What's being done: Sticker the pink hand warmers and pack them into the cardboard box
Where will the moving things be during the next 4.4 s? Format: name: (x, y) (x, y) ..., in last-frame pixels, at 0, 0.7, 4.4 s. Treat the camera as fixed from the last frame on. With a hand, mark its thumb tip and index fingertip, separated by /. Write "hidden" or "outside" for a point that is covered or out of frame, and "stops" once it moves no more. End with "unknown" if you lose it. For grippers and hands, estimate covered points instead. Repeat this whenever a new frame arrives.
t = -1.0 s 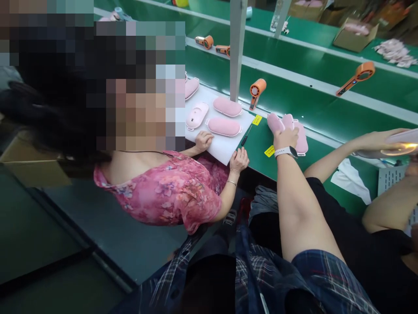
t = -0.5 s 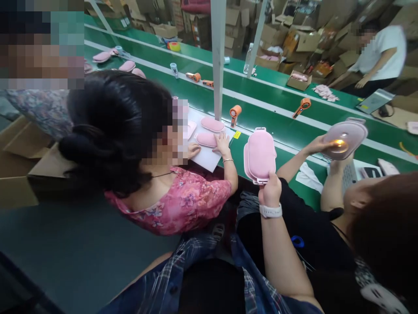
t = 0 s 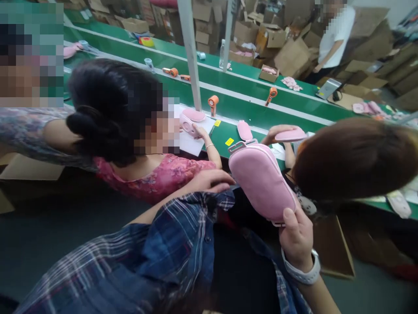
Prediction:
pink hand warmer: (263, 181) (377, 294) outside
pink hand warmer: (247, 171) (342, 301) hidden
left hand: (233, 186)/(235, 189) outside/(365, 303) outside
right hand: (283, 207)/(277, 192) outside outside

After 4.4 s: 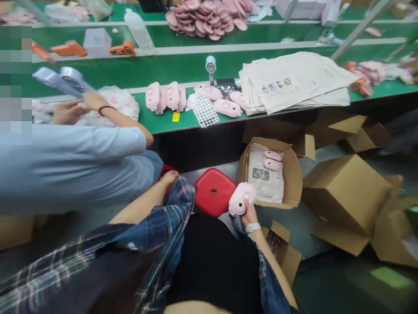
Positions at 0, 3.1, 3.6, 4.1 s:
pink hand warmer: (242, 198) hidden hidden (274, 167)
pink hand warmer: hidden (243, 130) (237, 133) (232, 137)
left hand: (197, 168)/(195, 169) (237, 129)/(242, 131) unknown

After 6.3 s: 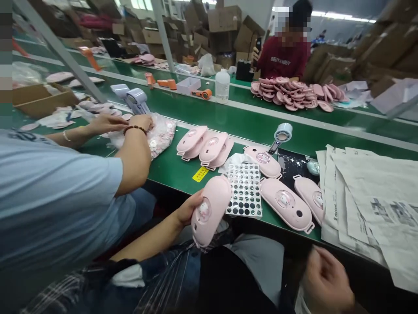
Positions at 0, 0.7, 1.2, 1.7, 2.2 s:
pink hand warmer: (211, 210) (225, 188) (226, 186) (227, 174) (226, 172)
left hand: (207, 196)/(220, 188) (222, 174)/(228, 176) (224, 174)/(226, 178) (219, 165)/(225, 167) (220, 165)/(224, 165)

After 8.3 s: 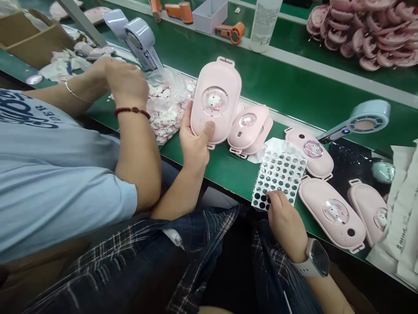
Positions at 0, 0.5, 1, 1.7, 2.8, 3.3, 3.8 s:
pink hand warmer: (216, 101) (251, 161) (256, 163) (267, 170) (284, 175) (297, 189) (276, 227)
left hand: (213, 118)/(196, 99) (238, 170)/(238, 146) (244, 176)/(242, 149) (261, 190)/(252, 154) (283, 235)/(278, 177) (287, 258)/(297, 194) (278, 233)/(282, 217)
right hand: (276, 204)/(265, 199) (273, 202)/(271, 201) (278, 205)/(281, 204) (270, 199)/(285, 201) (291, 195)/(281, 172) (286, 196)/(267, 193) (272, 205)/(259, 213)

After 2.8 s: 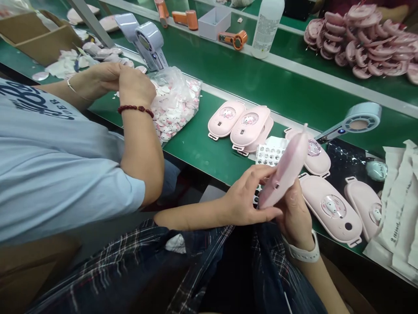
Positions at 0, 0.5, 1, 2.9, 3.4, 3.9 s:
pink hand warmer: (285, 168) (301, 181) (280, 219) hidden hidden hidden
left hand: (285, 223)/(281, 167) (289, 245)/(299, 182) (281, 219)/(285, 205) unknown
right hand: (292, 186)/(282, 167) (287, 188)/(269, 186) (274, 198)/(261, 206) unknown

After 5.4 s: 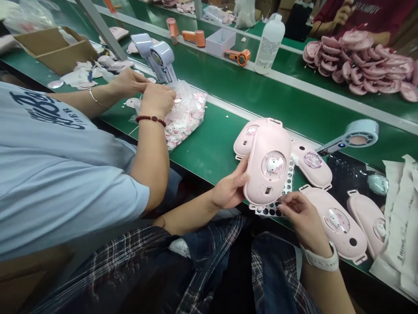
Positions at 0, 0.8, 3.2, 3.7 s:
pink hand warmer: (268, 164) (276, 172) hidden outside
left hand: (253, 172)/(262, 151) (262, 185)/(265, 159) unknown
right hand: (277, 202)/(286, 203) (283, 200)/(295, 200) unknown

